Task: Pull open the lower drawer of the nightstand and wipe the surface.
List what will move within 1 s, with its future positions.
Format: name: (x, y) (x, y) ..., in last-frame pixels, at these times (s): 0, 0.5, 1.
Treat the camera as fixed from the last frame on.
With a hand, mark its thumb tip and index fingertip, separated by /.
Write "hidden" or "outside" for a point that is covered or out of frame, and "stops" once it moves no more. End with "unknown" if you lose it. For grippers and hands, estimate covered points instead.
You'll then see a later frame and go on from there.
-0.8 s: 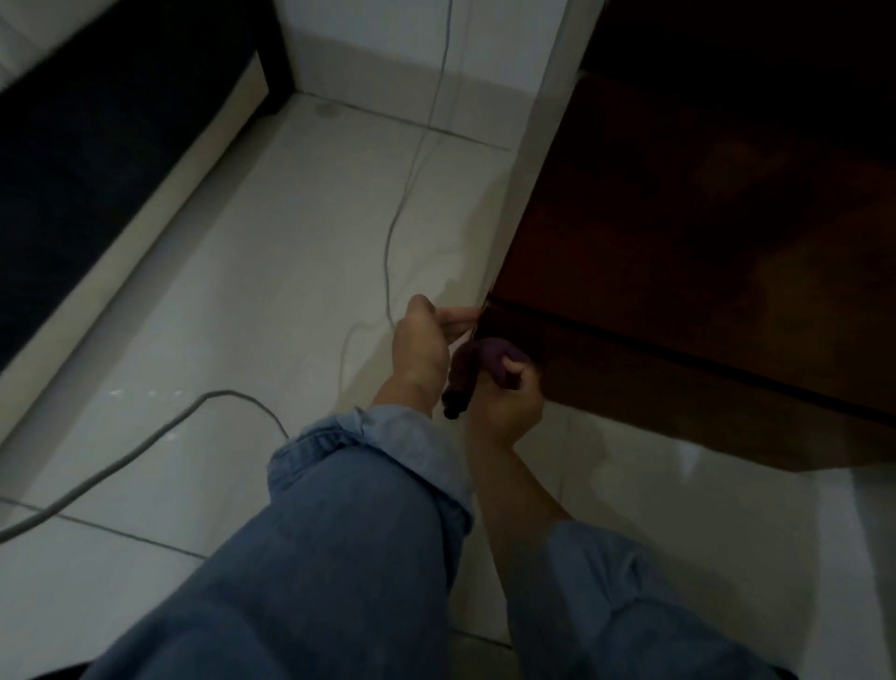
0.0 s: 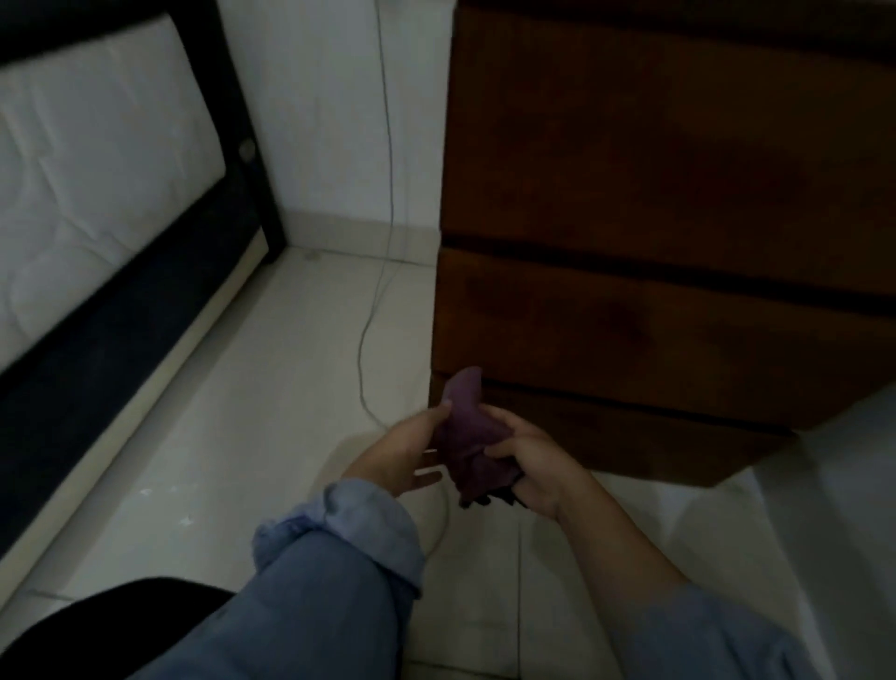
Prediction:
purple cloth: (475, 440) (688, 342) outside
left hand: (452, 403)/(458, 429) (719, 308)/(685, 278) unknown
right hand: (486, 458)/(471, 409) (742, 290)/(715, 270) unknown

